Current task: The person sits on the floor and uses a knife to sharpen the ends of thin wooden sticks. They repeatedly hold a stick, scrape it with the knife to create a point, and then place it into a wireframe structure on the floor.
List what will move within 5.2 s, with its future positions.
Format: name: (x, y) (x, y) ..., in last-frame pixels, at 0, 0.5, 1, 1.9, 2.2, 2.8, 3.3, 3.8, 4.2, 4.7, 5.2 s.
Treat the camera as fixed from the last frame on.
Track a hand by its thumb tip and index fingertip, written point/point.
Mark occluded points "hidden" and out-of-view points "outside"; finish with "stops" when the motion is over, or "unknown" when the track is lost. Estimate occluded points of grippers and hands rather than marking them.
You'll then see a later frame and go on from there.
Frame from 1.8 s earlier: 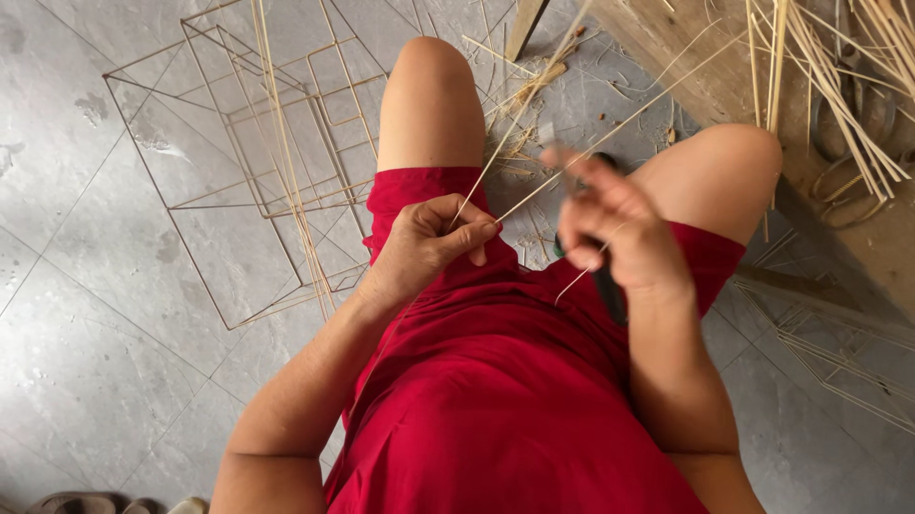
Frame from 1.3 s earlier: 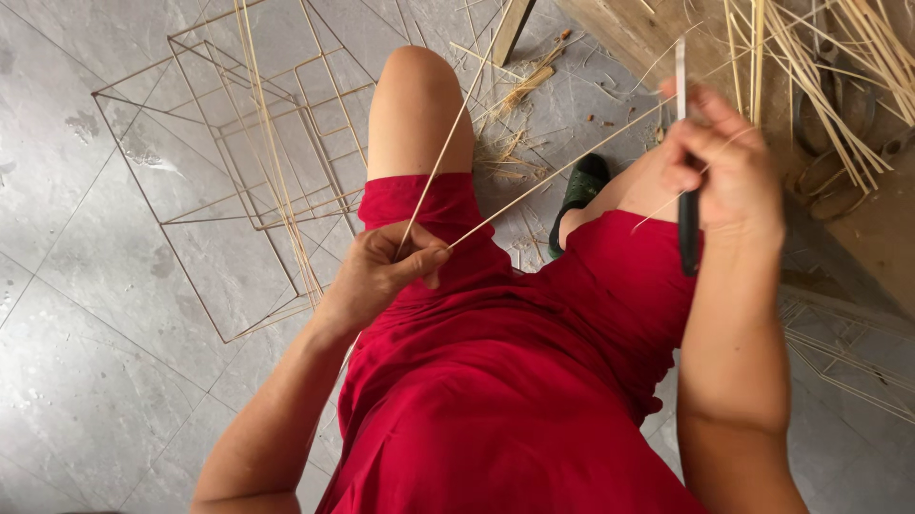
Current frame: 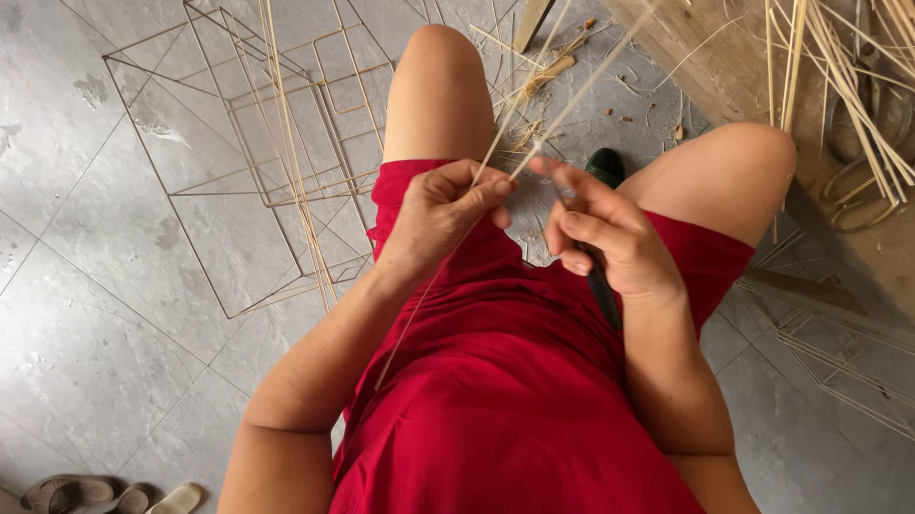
black-handled knife: (580, 240) (585, 235) (640, 195) (606, 205) (613, 195) (561, 248) (580, 223) (643, 184) (756, 140) (814, 120) (674, 150)
thin wooden stick: (536, 150) (570, 159) (560, 176) (543, 181) (524, 185) (545, 180) (543, 176) (536, 189) (523, 198) (440, 185) (175, 344)
thin wooden stick: (479, 171) (489, 165) (475, 156) (466, 155) (468, 179) (498, 187) (473, 182) (449, 171) (391, 144) (268, 200) (156, 251)
left hand: (499, 185)/(510, 187) (494, 216)/(500, 221) (467, 237)/(471, 244) (452, 249)/(462, 250) (465, 237)/(475, 239) (495, 223)/(505, 230) (479, 232)/(489, 235) (445, 251)/(453, 255) (387, 268)/(399, 274) (219, 291)/(234, 285) (190, 248)/(206, 241)
right hand: (568, 216)/(541, 169) (568, 213)/(546, 156) (643, 157)/(626, 120) (596, 182)/(582, 139) (601, 173)/(588, 125) (544, 228)/(522, 187) (566, 200)/(546, 163) (638, 150)/(626, 114) (776, 98)/(774, 60) (849, 65)/(854, 41) (676, 104)/(670, 86)

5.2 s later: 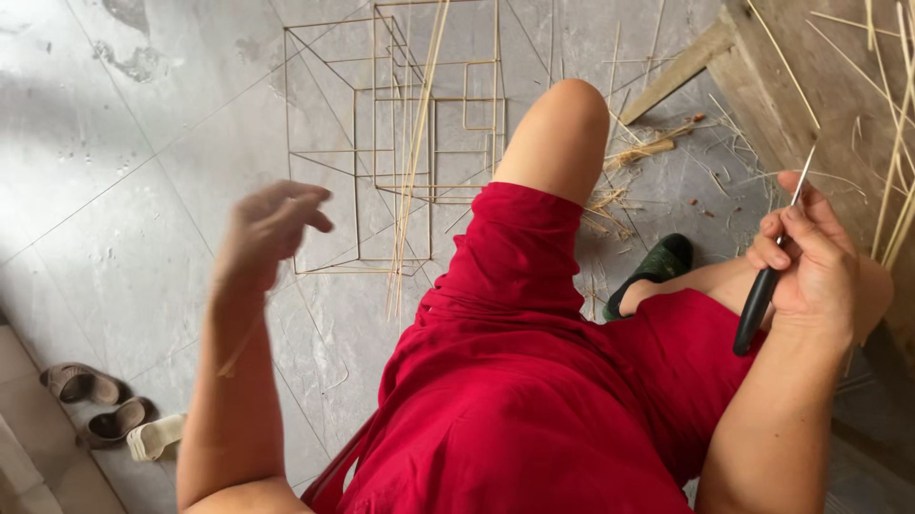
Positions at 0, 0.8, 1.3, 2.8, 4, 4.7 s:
black-handled knife: (775, 251) (742, 266) (720, 274) (710, 272) outside (699, 297)
thin wooden stick: (283, 193) (364, 122) (374, 209) (769, 207) (539, 144) (642, 141)
left hand: (311, 199)/(323, 198) (365, 229)/(354, 221) (371, 215)/(375, 227) (659, 229)/(653, 226) (495, 129)/(492, 136) (631, 142)/(629, 158)
right hand: (792, 209)/(790, 192) (752, 217)/(744, 195) (725, 224)/(738, 187) (702, 256)/(708, 204) outside (692, 281)/(699, 223)

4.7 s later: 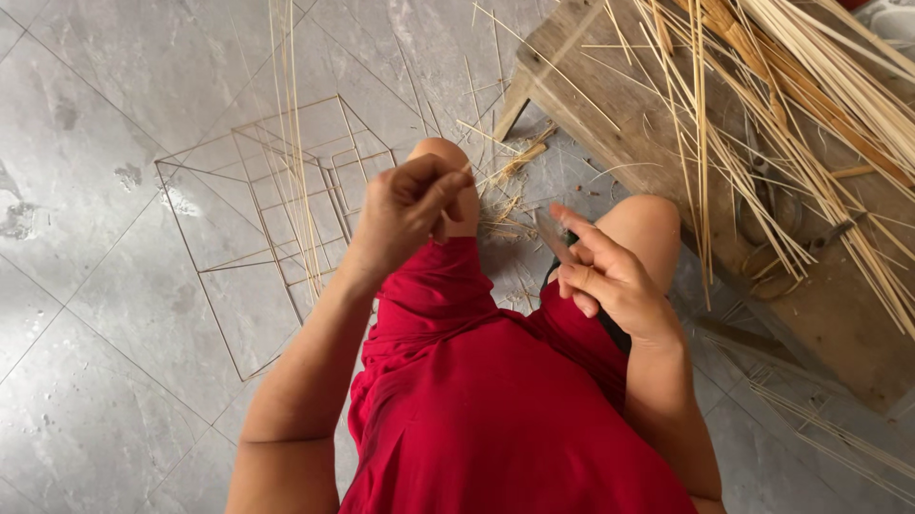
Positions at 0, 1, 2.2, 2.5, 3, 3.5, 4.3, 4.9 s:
black-handled knife: (579, 278) (650, 234) (574, 281) (574, 268) (613, 231) (621, 227) (624, 230) (628, 232)
thin wooden stick: (469, 170) (521, 220) (331, 25) (288, 103) (622, 153) (601, 165) (574, 187) (571, 192)
left hand: (458, 175)/(467, 186) (469, 241)/(470, 243) outside (407, 112)/(414, 93) (543, 273)/(555, 246) (510, 216)/(525, 208) (451, 244)/(466, 249) (480, 230)/(486, 230)
right hand: (567, 267)/(555, 215) (650, 202)/(640, 166) (561, 262)/(531, 222) (564, 242)/(534, 192) (627, 197)/(612, 141) (631, 194)/(617, 138) (612, 206)/(604, 165) (617, 205)/(611, 165)

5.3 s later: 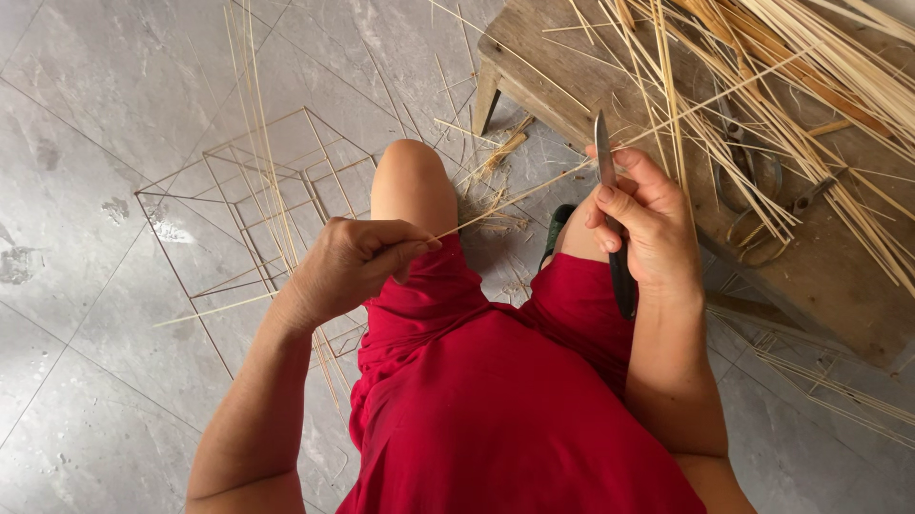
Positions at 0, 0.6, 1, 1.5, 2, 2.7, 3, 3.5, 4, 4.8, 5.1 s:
black-handled knife: (613, 214) (549, 246) (577, 231) (555, 242) (576, 230) (568, 235) (568, 239) (582, 224) (569, 236) (626, 199) (669, 188)
thin wooden stick: (493, 211) (506, 213) (507, 214) (520, 212) (511, 230) (536, 202) (522, 209) (528, 227) (531, 211) (502, 238) (480, 245)
left hand: (421, 247)/(430, 246) (490, 223)/(500, 217) (476, 241)/(484, 233) (483, 239)/(492, 231) (497, 254)/(503, 235) (508, 231)/(517, 216) (512, 222)/(522, 210) (521, 236)/(532, 228) (511, 231)/(524, 225) (481, 257)/(492, 252) (449, 262)/(461, 259)
right hand: (601, 187)/(595, 155) (534, 226)/(526, 190) (559, 208)/(550, 174) (537, 226)/(531, 191) (558, 204)/(554, 182) (555, 217)/(551, 169) (552, 221)/(549, 181) (569, 196)/(573, 172) (556, 216)/(550, 179) (622, 169)/(622, 157) (676, 151)/(674, 146)

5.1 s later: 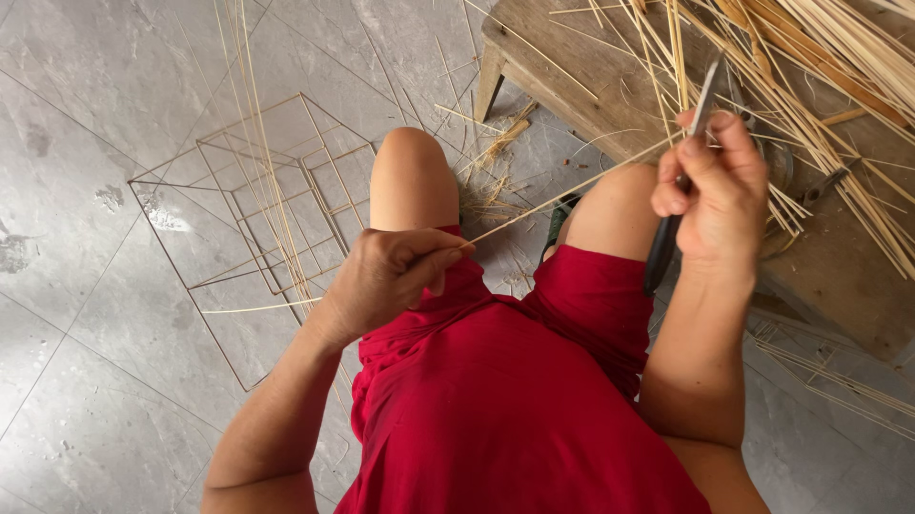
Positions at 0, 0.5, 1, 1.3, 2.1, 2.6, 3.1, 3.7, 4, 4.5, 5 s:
black-handled knife: (682, 176) (583, 245) (557, 227) (629, 203) (619, 195) (827, 213) (546, 261) (560, 223) (670, 196) (603, 239) (555, 244)
thin wooden stick: (486, 234) (482, 182) (488, 204) (500, 189) (476, 209) (411, 221) (493, 186) (514, 181) (512, 184) (513, 193) (483, 221)
left hand: (454, 251)/(467, 248) (451, 212)/(468, 208) (477, 215)/(493, 216) (467, 218)/(483, 221) (462, 224)/(477, 210) (412, 222)/(426, 223) (483, 196)/(498, 194) (494, 202)/(511, 201) (473, 212)/(489, 215) (472, 222)/(487, 228) (487, 221)/(493, 216)
right hand: (691, 136)/(688, 132) (578, 223)/(574, 141) (538, 211)/(554, 145) (632, 165)/(654, 114) (602, 176)/(607, 122) outside/(893, 174) (526, 244)/(526, 161) (551, 199)/(571, 136) (686, 152)/(722, 96) (600, 205)/(600, 145) (533, 224)/(522, 191)

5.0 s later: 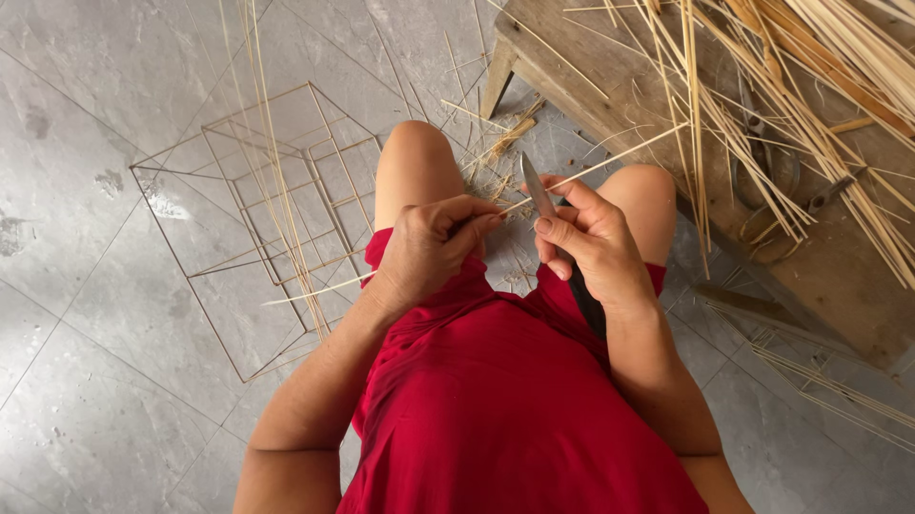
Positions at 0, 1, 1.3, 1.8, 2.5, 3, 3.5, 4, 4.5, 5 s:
black-handled knife: (560, 243) (676, 204) (593, 223) (643, 215) (577, 231) (571, 237) (666, 163) (692, 99) (733, 89) (711, 173)
thin wooden stick: (489, 217) (469, 210) (474, 212) (269, 188) (255, 178) hidden hidden hidden hidden hidden
long thicker bamboo strip: (693, 106) (693, 106) (693, 106) (693, 106) (693, 106) (693, 106) (693, 106) (697, 4) outside (678, 82)
left hand: (494, 218)/(500, 213) (450, 220)/(456, 220) (463, 222)/(468, 215) (333, 197)/(354, 185) (276, 213)/(263, 201) (280, 207)/(262, 195) (420, 158)/(431, 141) (474, 164)/(481, 158) (472, 159)/(480, 155) (599, 229)/(634, 191)
right hand: (540, 222)/(529, 188) (671, 163)/(667, 131) (582, 187)/(571, 146) (655, 153)/(642, 128) (567, 179)/(554, 165) (564, 193)/(561, 168) (667, 114)/(681, 84) (676, 78)/(685, 79) (708, 60)/(716, 59) (687, 118)/(689, 130)

